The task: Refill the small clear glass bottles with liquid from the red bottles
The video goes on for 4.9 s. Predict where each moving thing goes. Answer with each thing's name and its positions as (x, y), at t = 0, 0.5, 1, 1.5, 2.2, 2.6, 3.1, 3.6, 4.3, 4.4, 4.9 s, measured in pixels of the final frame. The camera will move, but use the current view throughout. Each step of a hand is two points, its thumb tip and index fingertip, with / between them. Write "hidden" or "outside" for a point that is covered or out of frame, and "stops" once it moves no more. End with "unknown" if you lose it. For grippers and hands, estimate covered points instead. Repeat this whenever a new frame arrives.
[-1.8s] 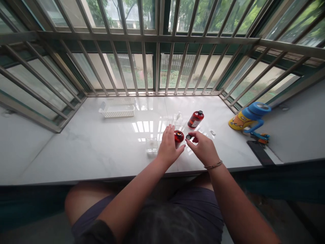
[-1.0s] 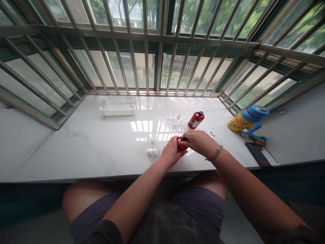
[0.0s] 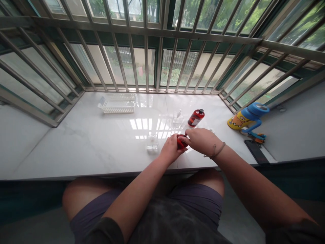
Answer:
red bottle with white label: (181, 142) (183, 145) (180, 165) (181, 162) (178, 156) (177, 157) (177, 160) (177, 162) (176, 159) (176, 159) (173, 153)
black bottle cap: (185, 138) hidden hidden hidden (187, 143) (182, 143) (183, 146) (183, 146) (181, 143) (180, 144) (187, 144)
left hand: (186, 149)/(182, 136) (189, 152)/(184, 138) (175, 148)/(191, 162) (186, 160)/(186, 155) (180, 167)/(179, 155) (177, 166)/(180, 153) (176, 169)/(181, 156) (175, 170)/(182, 159) (176, 165)/(179, 155) (176, 165)/(178, 154) (175, 164)/(168, 146)
right hand: (182, 139)/(189, 139) (183, 139)/(187, 139) (183, 145)/(191, 151) (180, 144)/(189, 152) (182, 146)/(189, 148) (187, 143)/(184, 140) (187, 144)/(184, 143) (185, 144)/(182, 145) (186, 146)/(182, 143) (185, 146)/(182, 144) (190, 148)/(186, 140)

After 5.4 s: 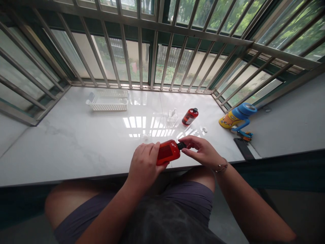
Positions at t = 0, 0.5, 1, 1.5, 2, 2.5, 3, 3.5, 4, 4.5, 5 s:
red bottle with white label: (167, 152) (167, 153) (176, 166) (177, 173) (176, 171) (173, 167) (175, 169) (176, 173) (175, 174) (176, 177) (176, 174)
black bottle cap: (181, 145) (181, 146) (179, 145) (183, 153) (182, 152) (179, 149) (180, 155) (180, 157) (178, 168) (179, 153) (180, 154)
left hand: (165, 161)/(161, 145) (166, 163)/(162, 146) (179, 171)/(178, 163) (179, 183)/(180, 166) (180, 184)/(176, 163) (177, 180)/(174, 161) (177, 189)/(175, 159) (176, 192)/(179, 162) (173, 198)/(176, 164) (171, 184)/(181, 171) (174, 185)/(179, 167)
right hand: (183, 150)/(179, 141) (182, 152)/(178, 145) (180, 144)/(172, 143) (185, 155)/(176, 152) (183, 155)/(175, 152) (182, 147)/(179, 145) (187, 154)/(183, 152) (187, 156)/(183, 154) (185, 170)/(182, 166) (184, 146)/(179, 148) (191, 144)/(182, 150)

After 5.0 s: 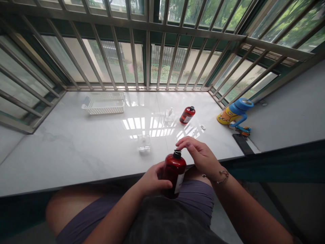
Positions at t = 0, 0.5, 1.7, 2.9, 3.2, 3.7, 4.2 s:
red bottle with white label: (173, 174) (165, 163) (166, 162) (194, 132) (194, 128) (194, 124) (194, 124)
black bottle cap: (177, 154) (179, 154) (173, 147) (198, 125) (199, 123) (200, 119) (200, 119)
small clear glass bottle: (144, 144) (144, 144) (144, 144) (144, 144) (144, 144) (148, 133) (152, 117)
left hand: (172, 186)/(177, 167) (168, 175)/(161, 153) (169, 172)/(165, 158) (140, 165)/(142, 166) (136, 154)/(131, 144) (147, 139)/(144, 129) (152, 122)/(148, 113)
right hand: (187, 143)/(178, 150) (182, 158)/(184, 158) (178, 150)/(175, 146) (191, 134)/(205, 121) (192, 131)/(204, 119) (198, 124)/(211, 112) (191, 110)/(193, 106)

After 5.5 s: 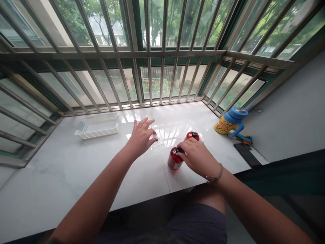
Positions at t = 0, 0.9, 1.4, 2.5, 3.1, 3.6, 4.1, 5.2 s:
red bottle with white label: (191, 138) (188, 141) (167, 130) (162, 130) stops
red bottle with white label: (176, 158) (170, 160) (170, 160) (168, 160) (171, 165) (170, 166) (172, 167) (172, 167)
left hand: (157, 140)/(155, 137) (141, 177)/(139, 162) (150, 142)/(145, 124) (125, 177)/(126, 173) (178, 171)/(172, 158) (176, 172)/(171, 164) (179, 175)/(172, 163) (180, 173)/(171, 162)
right hand: (179, 154)/(180, 152) (190, 134)/(190, 135) (167, 123)/(167, 119) (168, 157)/(173, 158) (169, 164)/(171, 163) (170, 166)/(171, 169) (175, 168)/(170, 168) (179, 170)/(171, 172)

